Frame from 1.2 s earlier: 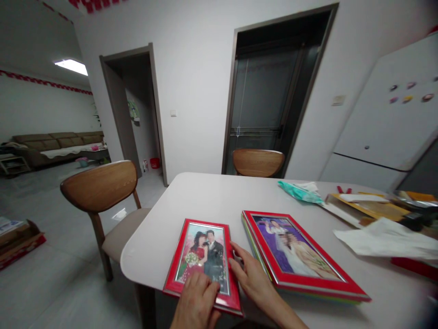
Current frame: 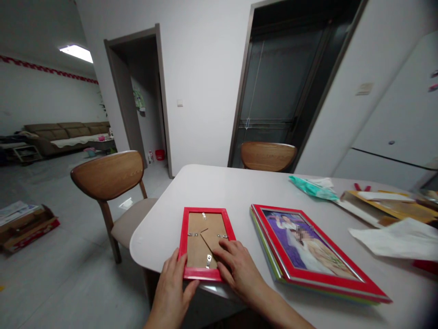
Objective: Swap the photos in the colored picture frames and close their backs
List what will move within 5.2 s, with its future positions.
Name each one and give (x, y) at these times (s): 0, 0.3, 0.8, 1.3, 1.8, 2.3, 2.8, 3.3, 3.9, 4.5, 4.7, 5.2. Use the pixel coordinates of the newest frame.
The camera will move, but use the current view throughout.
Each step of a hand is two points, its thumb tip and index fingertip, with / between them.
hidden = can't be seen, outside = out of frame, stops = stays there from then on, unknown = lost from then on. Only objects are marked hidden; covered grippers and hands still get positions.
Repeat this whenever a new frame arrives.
red picture frame for red-dress couple photo: (208, 240) (208, 240) (210, 241) (210, 242) (210, 243) (211, 244) (212, 243) (217, 240) (217, 239) (218, 237) stops
brown frame backing board: (208, 239) (208, 237) (208, 240) (209, 241) (210, 242) (207, 242) (208, 242) (217, 238) (166, 239) (163, 241) (155, 241) (155, 241)
photo of couple with red dress: hidden hidden hidden hidden hidden hidden hidden hidden (216, 238) (217, 235) (214, 229) (206, 218)
left hand: (190, 276)/(188, 253) (199, 277)/(200, 261) (200, 278)/(199, 272) (199, 280)/(199, 271) (199, 282)/(200, 275) (200, 281)/(199, 272) (202, 278)/(201, 268) (206, 268)/(203, 246) (152, 240)/(150, 228) (177, 249)/(174, 232) (232, 268)/(220, 234) (212, 246)/(217, 227)
right hand: (219, 262)/(212, 254) (210, 262)/(203, 259) (223, 237)/(218, 235) (225, 230)/(222, 233) (193, 234)/(194, 236) (205, 219)/(206, 219) (208, 224)/(206, 215) (224, 244)/(220, 232) (235, 240)/(233, 227) (239, 233)/(239, 217) (236, 229)/(239, 208) (233, 230)/(236, 212)

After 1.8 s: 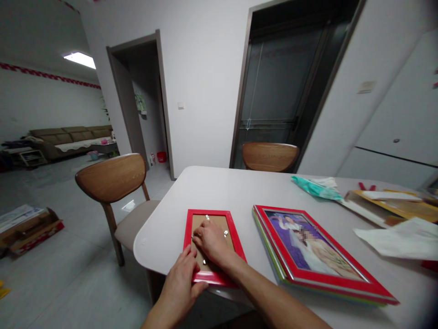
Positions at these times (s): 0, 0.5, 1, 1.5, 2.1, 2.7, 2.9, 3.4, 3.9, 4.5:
red picture frame for red-dress couple photo: (213, 244) (214, 245) (215, 244) (220, 241) (219, 240) (221, 238) (219, 234) (220, 235) (220, 243) (220, 244)
brown frame backing board: (213, 242) (209, 242) (210, 243) (219, 239) (169, 240) (167, 242) (159, 241) stops
photo of couple with red dress: hidden hidden hidden hidden (219, 239) (220, 236) (216, 230) (209, 219) (188, 240) (194, 240)
left hand: (202, 283)/(203, 276) (204, 282)/(202, 273) (206, 279)/(204, 269) (209, 269)/(206, 247) (156, 241)/(154, 230) (180, 250)/(177, 233) (235, 269)/(223, 235) (214, 247)/(219, 228) (167, 252)/(162, 237) (180, 265)/(185, 242)
right hand: (195, 235)/(197, 237) (208, 220)/(209, 221) (210, 225)/(209, 217) (227, 245)/(223, 233) (237, 241)/(236, 228) (242, 234)/(241, 218) (238, 230)/(241, 209) (235, 231)/(238, 213) (242, 242)/(239, 230) (219, 239)/(216, 226)

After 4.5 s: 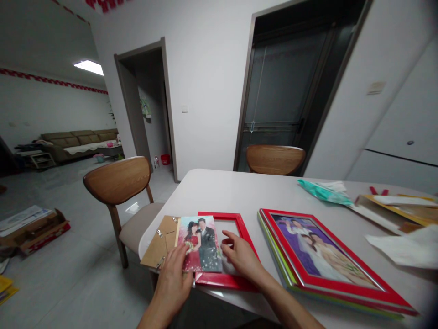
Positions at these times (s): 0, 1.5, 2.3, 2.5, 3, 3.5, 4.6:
brown frame backing board: (165, 242) (165, 242) (165, 242) (165, 242) (169, 245) (209, 247) (219, 245)
photo of couple with red dress: (199, 243) (229, 240) (226, 244) (224, 246) (226, 247) (226, 247) hidden
left hand: (185, 268)/(190, 245) (213, 276)/(213, 256) (216, 278)/(220, 264) (205, 280)/(209, 258) (156, 271)/(157, 253) (204, 269)/(204, 252) (218, 294)/(214, 277)
right hand: (224, 243)/(221, 229) (242, 231)/(234, 221) (235, 233)/(237, 232) (232, 236)/(236, 229) (169, 277)/(174, 254) (235, 265)/(224, 246) (226, 286)/(218, 279)

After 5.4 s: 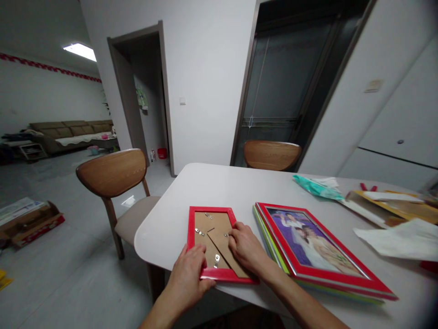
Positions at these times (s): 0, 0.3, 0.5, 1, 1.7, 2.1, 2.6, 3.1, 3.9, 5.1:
red picture frame with purple wedding photo: (310, 244) (310, 244) (310, 244) (310, 244) (310, 244) (310, 244) (310, 244) (310, 244) (217, 219) (218, 191)
red picture frame for red-dress couple photo: (216, 240) (216, 242) (216, 242) (216, 241) (216, 243) (227, 223) (304, 221) (313, 238) (217, 197) (224, 198)
green picture frame: (272, 249) (272, 249) (272, 249) (272, 249) (272, 249) (272, 249) (272, 249) (272, 249) (218, 223) (229, 217)
brown frame backing board: (216, 239) (216, 240) (215, 239) (214, 240) (214, 242) (226, 218) hidden hidden hidden hidden
photo of couple with red dress: hidden hidden hidden hidden hidden hidden (304, 219) (314, 237) (217, 196) (224, 196)
left hand: (211, 285)/(209, 267) (211, 285)/(209, 269) (211, 286)/(210, 266) (211, 286)/(210, 266) (211, 288)/(209, 256) (217, 258)/(211, 259) (301, 249)/(275, 223) (304, 267)/(279, 237) (202, 207)/(195, 201) (204, 173)/(219, 202)
right hand: (231, 236)/(229, 240) (229, 238)/(224, 237) (210, 237)/(203, 233) (204, 233)/(200, 232) (213, 209)/(212, 212) (232, 224)/(219, 225) (322, 211)/(317, 197) (341, 228)/(330, 221) (234, 199)/(229, 196) (242, 173)/(240, 200)

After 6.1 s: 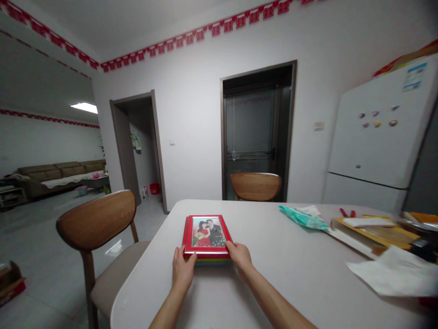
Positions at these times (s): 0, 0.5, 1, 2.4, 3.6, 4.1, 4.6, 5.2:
red picture frame for red-dress couple photo: (207, 234) (238, 278) (219, 324) (214, 328) (213, 314) (222, 311) outside (233, 323)
brown frame backing board: hidden hidden (219, 321) (214, 325) (208, 312) (220, 309) (215, 304) (162, 318)
photo of couple with red dress: (207, 232) hidden hidden hidden hidden hidden outside outside
left hand: (195, 252)/(188, 244) (228, 289)/(213, 254) (192, 325)/(181, 291) (186, 324)/(184, 294) (186, 326)/(183, 292) outside/(196, 296) (200, 297)/(199, 279) (148, 307)/(147, 294)
right hand: (226, 239)/(223, 242) (259, 321)/(252, 284) outside (191, 311)/(192, 319) outside (227, 328)/(221, 308) (219, 302)/(212, 284) (250, 307)/(248, 286)

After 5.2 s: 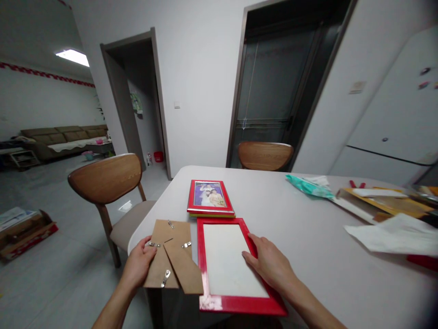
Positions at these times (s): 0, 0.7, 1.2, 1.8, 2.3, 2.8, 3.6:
red picture frame for red-dress couple photo: (231, 260) (240, 259) (240, 264) stops
brown frame backing board: (171, 254) (162, 249) stops
photo of couple with red dress: (231, 259) (235, 252) (194, 255) (198, 259) (198, 258) (191, 229) (240, 258)
left hand: (159, 246)/(157, 237) (253, 302)/(242, 254) (177, 270)/(170, 248) (177, 283)/(176, 261) (197, 294)/(206, 267) (175, 243)/(178, 233) (226, 313)/(226, 276)
right hand: (248, 251)/(248, 236) (254, 236)/(249, 219) (259, 246)/(253, 237) (258, 246)/(256, 242) (257, 249)/(255, 239) (226, 258)/(217, 253) (250, 237)/(242, 231)

